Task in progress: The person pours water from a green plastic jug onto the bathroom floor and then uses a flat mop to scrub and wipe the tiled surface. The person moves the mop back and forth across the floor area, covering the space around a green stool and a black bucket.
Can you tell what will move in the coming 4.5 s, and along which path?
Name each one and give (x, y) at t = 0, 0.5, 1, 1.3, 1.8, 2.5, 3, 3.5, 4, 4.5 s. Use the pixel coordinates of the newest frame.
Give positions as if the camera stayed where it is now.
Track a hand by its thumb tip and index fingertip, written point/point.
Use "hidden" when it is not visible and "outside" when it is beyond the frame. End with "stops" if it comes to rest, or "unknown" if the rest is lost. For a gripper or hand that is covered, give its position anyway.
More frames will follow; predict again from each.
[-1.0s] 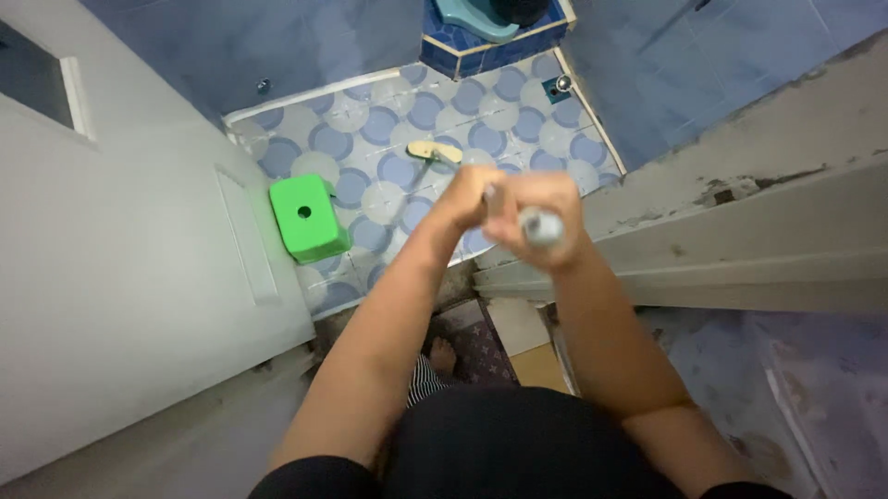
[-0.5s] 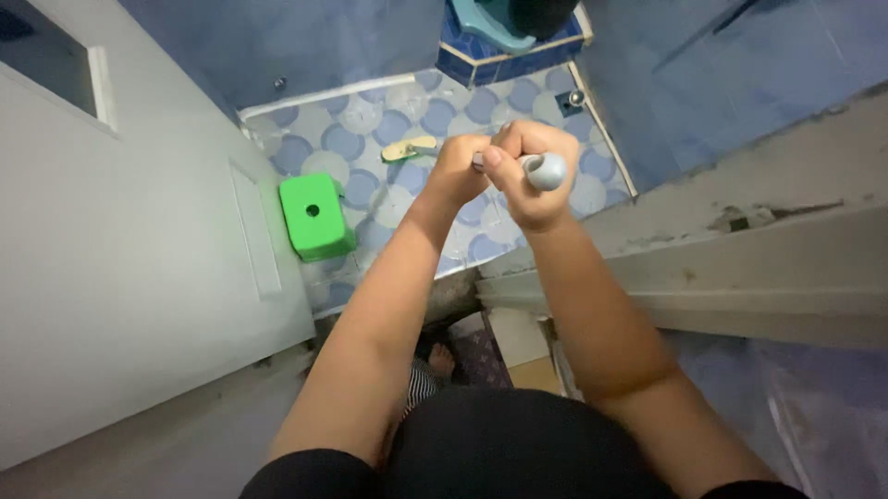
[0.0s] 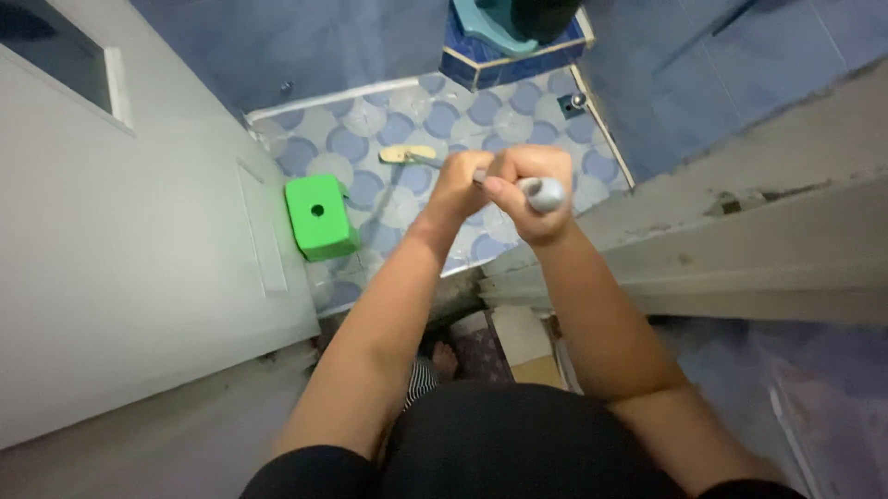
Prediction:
long-handled mop with yellow head: (451, 168) (439, 180) (411, 137) (414, 103) (433, 64) (502, 39) (531, 76) (553, 118) (529, 196) (516, 284)
left hand: (500, 181)/(494, 185) (487, 205)/(483, 206) (465, 173)/(452, 181) (472, 159)/(460, 171) (484, 128)/(465, 137) (525, 106)/(515, 113) (549, 150)/(538, 150) (569, 163)/(552, 164) (531, 204)/(518, 209) (511, 257)/(496, 263)
right hand: (480, 182)/(515, 212) (460, 231)/(492, 248) (432, 194)/(461, 209) (436, 158)/(471, 175) (462, 89)/(494, 114) (524, 40)/(540, 73) (565, 78)/(589, 114) (611, 73)/(634, 114) (550, 185)/(567, 214) (518, 320)/(536, 334)

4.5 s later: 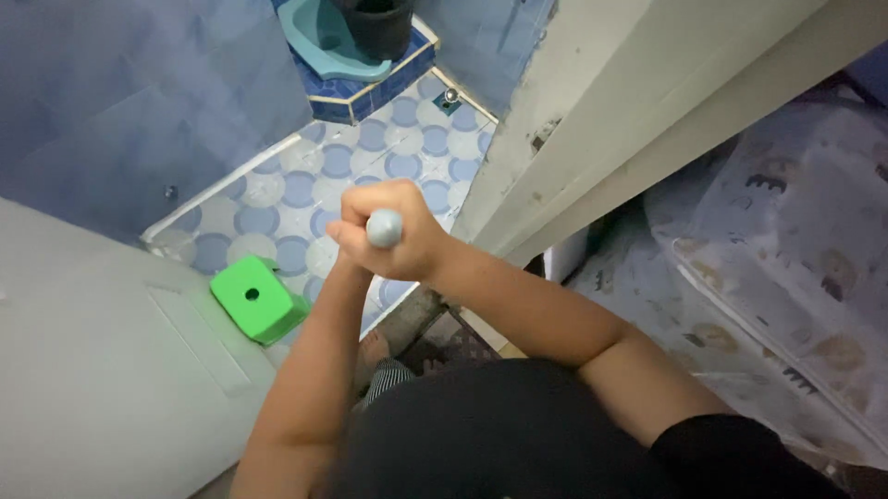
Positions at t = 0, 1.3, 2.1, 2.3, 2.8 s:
long-handled mop with yellow head: (382, 229) (461, 90) (498, 79) (496, 72) (492, 101)
left hand: (399, 219)/(387, 230) (479, 115)/(463, 118) (500, 107)/(506, 80) (506, 94)/(494, 82) (490, 126)/(500, 94)
right hand: (333, 235)/(366, 244) outside/(538, 5) (482, 53)/(505, 58) (473, 60)/(521, 81) (455, 88)/(505, 115)

